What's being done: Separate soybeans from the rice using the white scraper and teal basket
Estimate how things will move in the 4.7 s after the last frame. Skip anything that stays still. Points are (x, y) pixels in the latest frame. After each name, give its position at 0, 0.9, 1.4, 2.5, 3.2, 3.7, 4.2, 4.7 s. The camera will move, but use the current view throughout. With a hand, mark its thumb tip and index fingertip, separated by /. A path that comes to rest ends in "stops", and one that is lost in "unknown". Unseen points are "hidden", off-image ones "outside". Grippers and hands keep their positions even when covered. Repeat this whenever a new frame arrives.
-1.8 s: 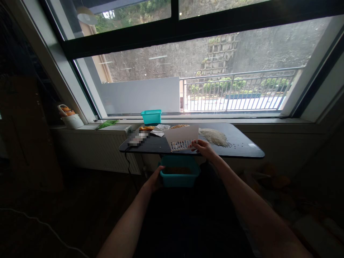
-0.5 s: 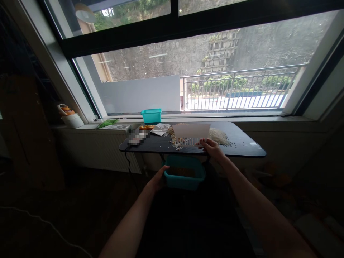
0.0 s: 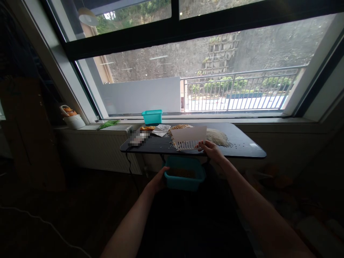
white slotted scraper: (189, 138) (191, 137) (184, 137) (193, 135) (192, 134) (192, 135) (185, 135) (178, 138)
teal plastic basket with grains: (184, 173) (184, 174) (184, 173) (184, 174) (184, 174) (175, 171) stops
left hand: (169, 167)/(173, 169) (169, 167)/(174, 170) (168, 167)/(173, 169) (169, 168)/(174, 169) (169, 168)/(174, 169) (161, 166)/(167, 167) stops
right hand: (199, 142)/(198, 145) (200, 142)/(199, 144) (194, 141)/(193, 144) (199, 139)/(200, 142) (199, 140)/(199, 142) (199, 139)/(199, 142) (194, 140)/(194, 142) (188, 141)/(189, 144)

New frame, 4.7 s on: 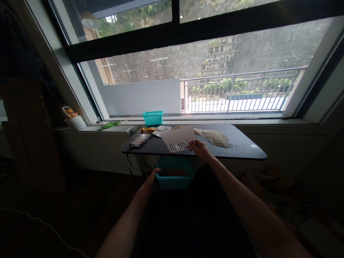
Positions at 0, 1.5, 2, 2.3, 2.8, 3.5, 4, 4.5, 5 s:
white slotted scraper: (179, 139) (194, 135) (193, 137) (191, 139) (188, 139) (183, 134) (182, 135) (178, 135) (167, 138)
teal plastic basket with grains: (175, 173) (183, 174) (182, 174) (183, 174) (181, 173) (182, 173) (182, 173) (176, 171) (166, 170)
left hand: (161, 168)/(167, 170) (168, 168)/(173, 170) (168, 168)/(173, 170) (168, 168)/(173, 170) (166, 167)/(172, 169) (167, 168)/(172, 169) (167, 168)/(172, 169) (162, 166)/(167, 168) (152, 164)/(158, 164)
right hand: (189, 142)/(190, 145) (202, 140)/(202, 143) (201, 142)/(202, 145) (200, 142)/(200, 145) (198, 143)/(198, 146) (191, 139)/(191, 142) (191, 139)/(191, 142) (187, 139)/(187, 141) (177, 142)/(178, 145)

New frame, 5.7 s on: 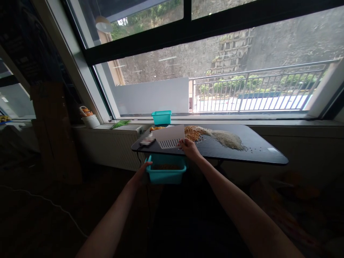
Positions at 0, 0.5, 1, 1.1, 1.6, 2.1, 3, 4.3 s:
white slotted scraper: (169, 137) (193, 136) (193, 137) (191, 139) (192, 141) (189, 144) (187, 133) (180, 138)
teal plastic basket with grains: (166, 169) (187, 176) (186, 175) (186, 174) (186, 175) (186, 175) (187, 175) (175, 169)
left hand: (154, 162)/(158, 162) (172, 167)/(177, 171) (171, 168)/(176, 171) (171, 168)/(176, 171) (172, 167)/(177, 171) (171, 168)/(176, 171) (172, 168)/(177, 171) (162, 162)/(167, 164)
right hand: (180, 141)/(179, 145) (202, 141)/(202, 144) (202, 143)/(203, 146) (201, 143)/(202, 146) (202, 145)/(202, 148) (196, 152)/(199, 158) (195, 139)/(196, 145) (191, 143)/(196, 149)

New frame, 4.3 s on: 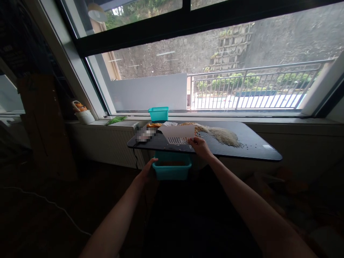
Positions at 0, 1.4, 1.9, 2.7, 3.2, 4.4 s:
white slotted scraper: (178, 135) (193, 141) (215, 134) (183, 138) (201, 139) (215, 132)
teal plastic basket with grains: (172, 166) (184, 168) (188, 174) (186, 173) (187, 173) (190, 175)
left hand: (159, 159)/(165, 161) (168, 158)/(173, 162) (173, 165)/(178, 169) stops
right hand: (188, 140)/(194, 145) (204, 147)/(204, 151) (219, 143)/(218, 149) (187, 147)/(188, 155) (203, 149)/(202, 156) (216, 140)/(216, 144)

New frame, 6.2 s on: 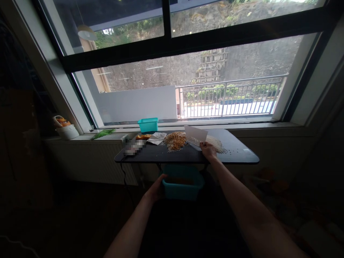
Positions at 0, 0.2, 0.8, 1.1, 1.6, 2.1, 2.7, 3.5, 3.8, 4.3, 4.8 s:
white slotted scraper: (196, 137) (194, 140) (198, 140) (199, 140) (206, 143) (204, 147) (195, 144) (196, 141) (190, 143) stops
teal plastic basket with grains: (183, 182) (183, 182) (183, 182) (183, 182) (187, 183) (193, 184) (187, 182) (184, 181) (183, 182) stops
left hand: (167, 174)/(172, 178) (167, 175)/(172, 179) (167, 174)/(173, 177) (167, 175)/(173, 178) (170, 176)/(176, 178) (177, 175)/(183, 179) (170, 175)/(176, 178) (168, 175)/(174, 177) (167, 175)/(172, 177) stops
right hand: (201, 142)/(201, 145) (200, 144)/(200, 148) (202, 146)/(202, 149) (204, 147)/(204, 148) (212, 147)/(214, 150) (214, 150)/(214, 154) (202, 148)/(203, 149) (201, 144)/(203, 147) (197, 148)/(199, 149) (197, 145)/(199, 148) (196, 145)/(198, 148)

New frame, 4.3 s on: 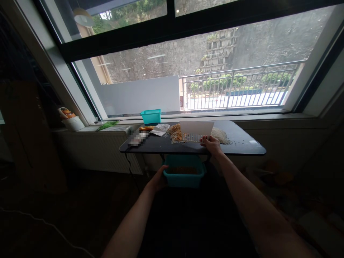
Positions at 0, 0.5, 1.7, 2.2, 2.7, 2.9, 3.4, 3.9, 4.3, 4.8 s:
white slotted scraper: (196, 132) (195, 133) (196, 134) (202, 129) (204, 130) (203, 130) (208, 127) (202, 130) (200, 132) (198, 132)
right hand: (201, 136)/(203, 139) (200, 136)/(202, 140) (202, 138)/(204, 141) (205, 134)/(206, 137) (207, 134)/(208, 137) (206, 134)/(208, 138) (209, 133)/(210, 136) (205, 135)/(207, 137) (204, 136)/(205, 138) (202, 137)/(204, 139)

